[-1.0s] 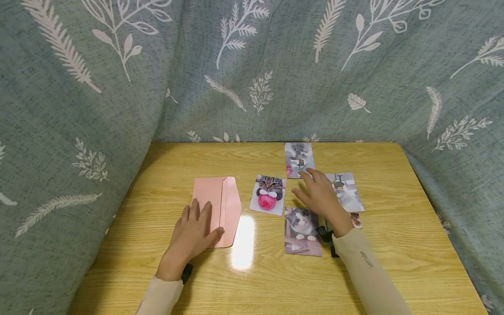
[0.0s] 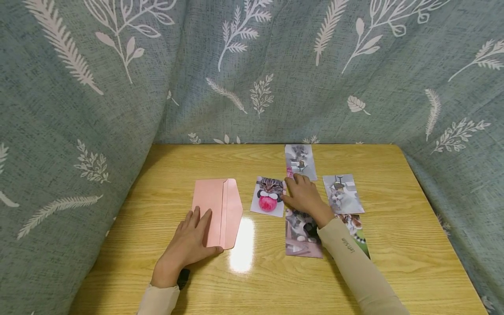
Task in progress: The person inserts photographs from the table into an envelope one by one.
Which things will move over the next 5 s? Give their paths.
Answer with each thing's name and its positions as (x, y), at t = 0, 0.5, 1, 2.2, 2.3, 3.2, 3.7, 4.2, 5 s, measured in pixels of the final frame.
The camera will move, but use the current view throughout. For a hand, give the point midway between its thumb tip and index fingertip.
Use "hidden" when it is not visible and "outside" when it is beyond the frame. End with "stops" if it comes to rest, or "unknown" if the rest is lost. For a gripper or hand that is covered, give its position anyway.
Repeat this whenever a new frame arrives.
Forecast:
photo of tabby cat with pink ball: (269, 197) (269, 197) (270, 194) (247, 204) (243, 205) (232, 211) stops
right hand: (276, 187) (280, 186) (282, 180) (254, 185) (251, 186) (234, 192) (229, 192) (227, 192) (233, 200)

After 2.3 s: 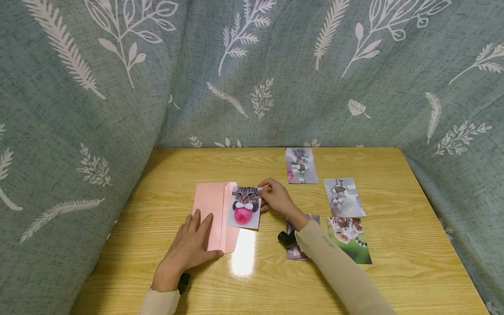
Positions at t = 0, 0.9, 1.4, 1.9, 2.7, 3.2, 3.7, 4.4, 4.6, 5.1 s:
photo of tabby cat with pink ball: (244, 207) (232, 214) (229, 214) (227, 214) (229, 214) (227, 215) stops
right hand: (251, 189) (235, 195) (230, 195) (228, 194) (233, 203) (230, 203) (224, 203) (221, 205) (221, 205) (233, 201)

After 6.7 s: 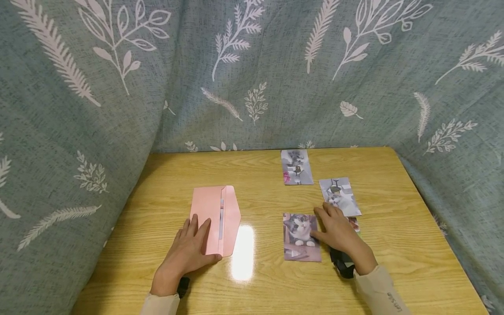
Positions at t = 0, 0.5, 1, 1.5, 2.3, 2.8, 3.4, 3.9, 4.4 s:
pinkish photo of gray and white cat: (302, 237) (302, 237) (302, 234) (299, 228) (278, 222) (260, 214) (243, 209) (237, 214) (232, 217)
right hand: (306, 219) (307, 222) (308, 215) (306, 206) (286, 198) (269, 193) (252, 190) (243, 195) (236, 196)

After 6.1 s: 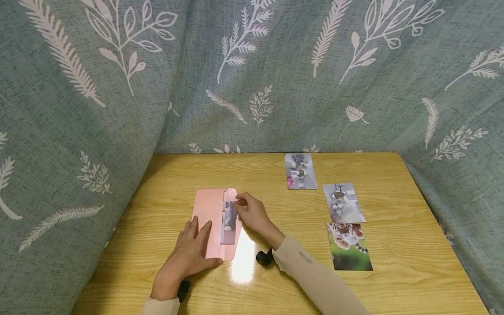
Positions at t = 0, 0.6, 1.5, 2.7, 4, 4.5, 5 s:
right hand: (230, 202) (229, 218) (222, 218) (216, 219) (275, 197) (319, 184) (342, 181)

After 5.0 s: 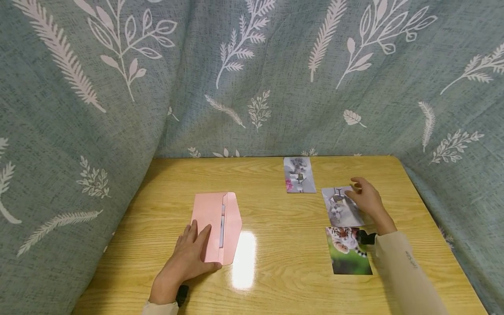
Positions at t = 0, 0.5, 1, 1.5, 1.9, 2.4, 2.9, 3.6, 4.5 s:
pale gray photo of cat with lantern: (342, 207) (342, 207) (341, 208) (339, 208) (336, 207) (328, 203) (311, 204) (283, 206) (268, 211)
tiger cub photo: (349, 250) (349, 250) (346, 255) (345, 258) (341, 261) (334, 260) (327, 258) stops
right hand: (341, 184) (338, 189) (342, 189) (344, 188) (343, 188) (336, 185) (317, 185) (290, 185) (273, 189)

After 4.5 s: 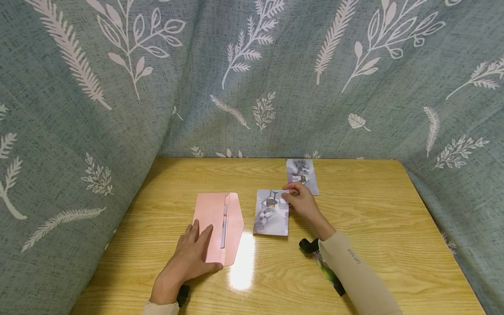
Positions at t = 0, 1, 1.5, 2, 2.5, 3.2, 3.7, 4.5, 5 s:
pale gray photo of cat with lantern: (272, 213) (250, 217) (242, 222) (245, 216) (241, 221) (234, 224) stops
right hand: (276, 191) (256, 196) (247, 200) (251, 195) (246, 199) (234, 202) (231, 203) (237, 211) (237, 219)

